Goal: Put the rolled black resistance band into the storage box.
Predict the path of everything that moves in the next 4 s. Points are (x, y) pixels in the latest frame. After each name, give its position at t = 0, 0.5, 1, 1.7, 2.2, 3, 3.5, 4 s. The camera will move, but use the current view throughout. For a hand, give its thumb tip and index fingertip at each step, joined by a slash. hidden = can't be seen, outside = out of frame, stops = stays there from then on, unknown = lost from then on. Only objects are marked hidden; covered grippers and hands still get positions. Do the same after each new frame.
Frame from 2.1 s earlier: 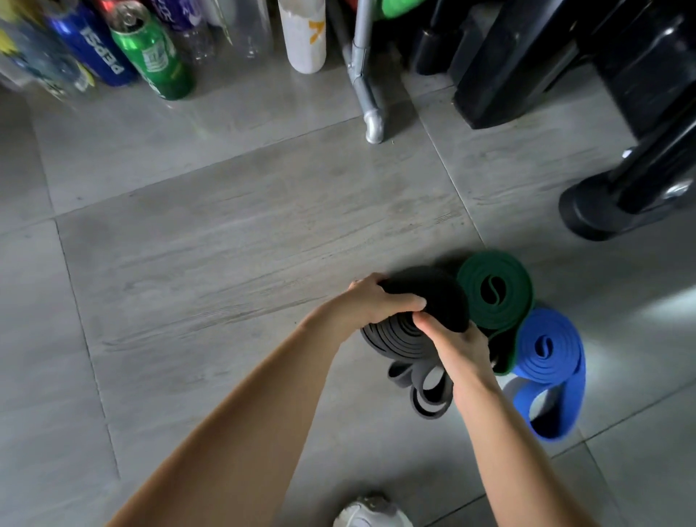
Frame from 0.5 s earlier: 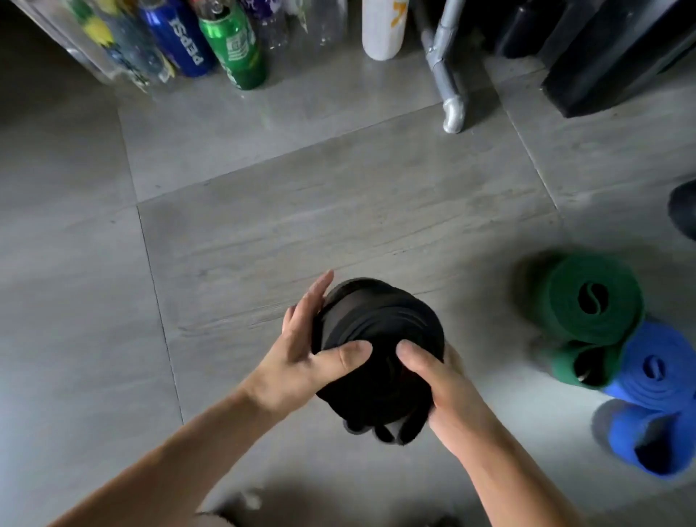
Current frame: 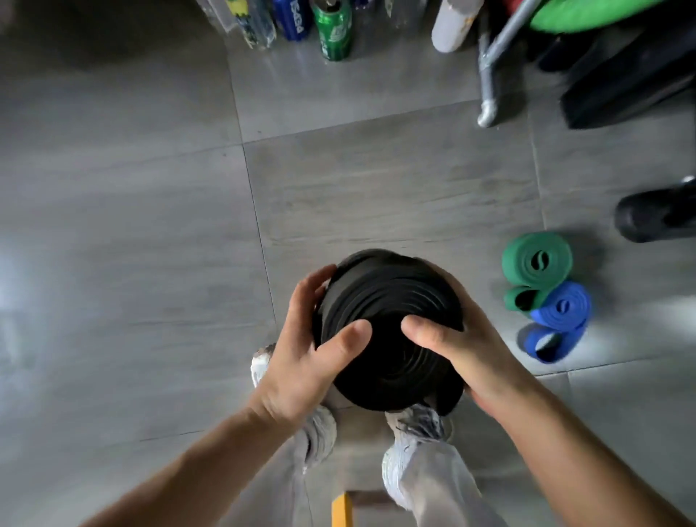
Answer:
rolled black resistance band: (388, 331) hidden hidden hidden hidden outside outside outside

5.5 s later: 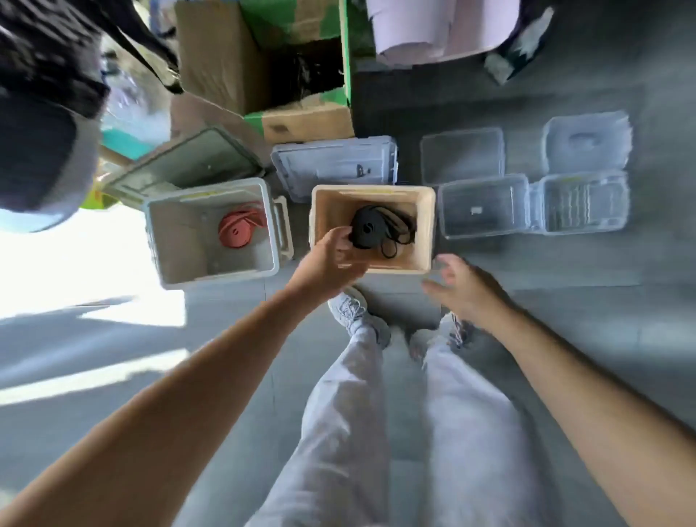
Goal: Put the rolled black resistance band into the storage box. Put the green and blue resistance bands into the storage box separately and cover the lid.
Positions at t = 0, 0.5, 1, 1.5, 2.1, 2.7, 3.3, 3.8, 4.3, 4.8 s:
left hand: (369, 266)/(350, 230) outside/(687, 459) outside unknown
right hand: (418, 284)/(435, 258) outside outside outside unknown

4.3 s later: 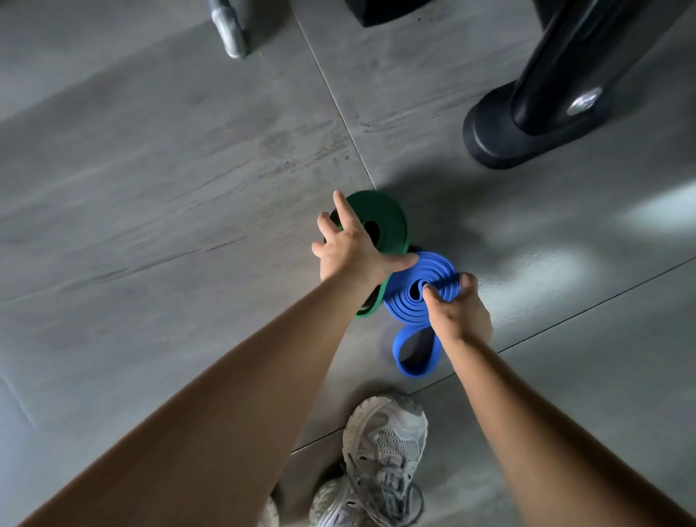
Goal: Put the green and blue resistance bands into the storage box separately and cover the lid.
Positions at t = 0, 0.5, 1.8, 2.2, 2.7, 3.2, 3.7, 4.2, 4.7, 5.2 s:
rolled green resistance band: (373, 230) (367, 229) hidden hidden hidden hidden hidden outside outside outside
rolled blue resistance band: (421, 289) (421, 290) hidden hidden hidden hidden hidden outside outside outside
left hand: (414, 257)/(336, 191) (377, 276)/(340, 189) unknown

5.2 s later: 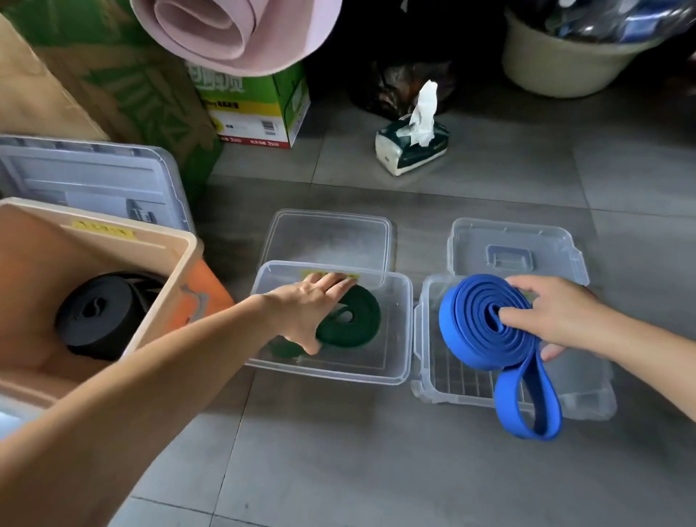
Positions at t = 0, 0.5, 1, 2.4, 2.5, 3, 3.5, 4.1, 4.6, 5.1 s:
rolled green resistance band: (346, 316) (344, 331) stops
rolled blue resistance band: (488, 322) (493, 335) (526, 288) (523, 351) stops
clear lid with handle: (513, 254) (513, 254) (513, 254) (513, 254) (513, 254) (523, 249) (543, 218) (513, 333) (516, 340) (542, 337)
clear storage box with latches: (511, 353) (511, 353) (511, 353) (511, 353) (511, 353) (511, 353) (511, 353) (511, 353) (523, 361) (543, 357)
left hand: (315, 351)/(354, 276) (401, 334)/(394, 286) (485, 358)/(485, 294) (465, 241)/(442, 239) (440, 226)/(432, 250) (472, 219)/(461, 240) (482, 223)/(464, 188) (449, 322)/(417, 346) (449, 332)/(432, 358) (494, 303)/(472, 344)
right hand: (493, 311)/(488, 287) (503, 328)/(502, 313) (532, 291)/(540, 291) (589, 288)/(597, 285) (579, 291)/(588, 282) (592, 294)/(602, 288) (688, 235)/outside (584, 300)/(602, 282) (585, 328)/(596, 320) (647, 339)/(598, 354)

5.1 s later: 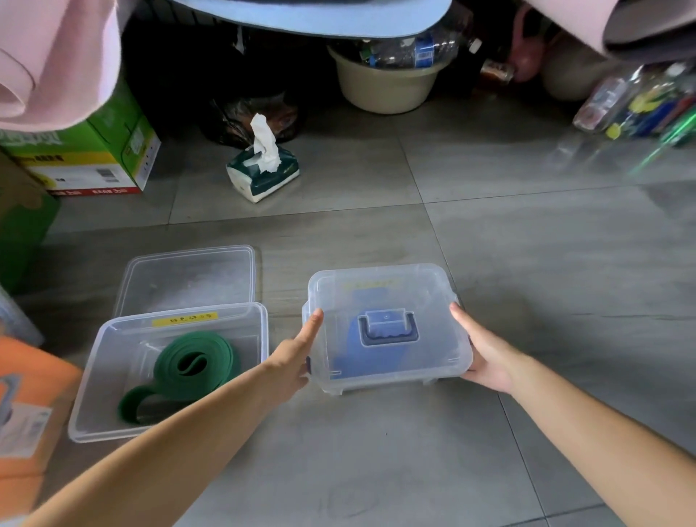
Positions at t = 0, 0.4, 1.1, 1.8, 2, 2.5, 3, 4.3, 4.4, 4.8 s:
flat clear plastic lid: (188, 280) (188, 280) (188, 280) (188, 280) (185, 283) (189, 275) (165, 262) (201, 367) stops
left hand: (327, 306)/(328, 346) (331, 327)/(305, 305) (257, 316)/(236, 288) (125, 337)/(120, 320) (100, 317)/(126, 330) (100, 304)/(120, 315) (61, 277)/(46, 255) (96, 403)/(105, 379) (96, 405)/(105, 381) (98, 399)/(112, 402)
right hand: (444, 305)/(430, 325) (431, 307)/(446, 308) (362, 289)/(372, 257) (247, 296)/(262, 288) (243, 291)/(261, 292) (250, 282)/(256, 261) (242, 229)/(240, 238) (270, 352)/(280, 327) (270, 349)/(283, 324) (271, 352)/(289, 373)

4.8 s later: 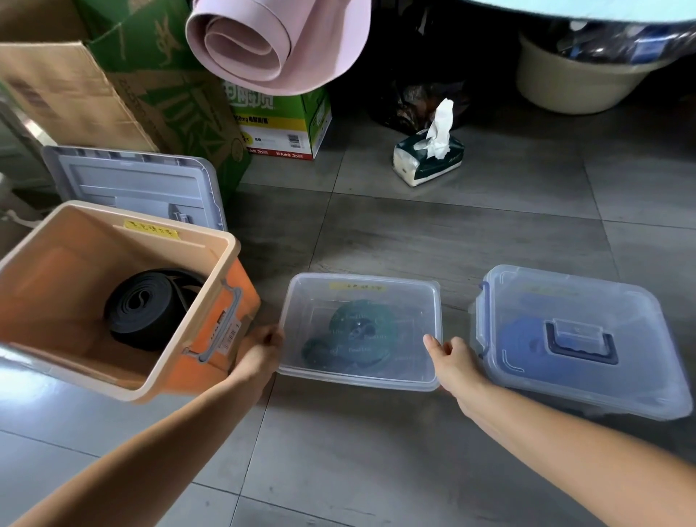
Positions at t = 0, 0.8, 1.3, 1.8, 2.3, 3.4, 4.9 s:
flat clear plastic lid: (361, 328) (365, 327) (361, 324) (367, 329) (367, 328) hidden (271, 327)
blue-grey storage box lid: (139, 188) (139, 188) (139, 188) (139, 188) (139, 188) (127, 185) (110, 278)
left hand: (280, 327)/(289, 333) (321, 308)/(310, 276) (324, 307)/(311, 283) (333, 363)/(303, 318) (325, 361)/(309, 321) (66, 194)/(54, 153) outside
right hand: (428, 333)/(443, 357) (428, 274)/(435, 295) (368, 312)/(381, 272) (368, 339)/(385, 286) (376, 355)/(400, 342) (180, 180)/(196, 162) (179, 283)/(243, 249)

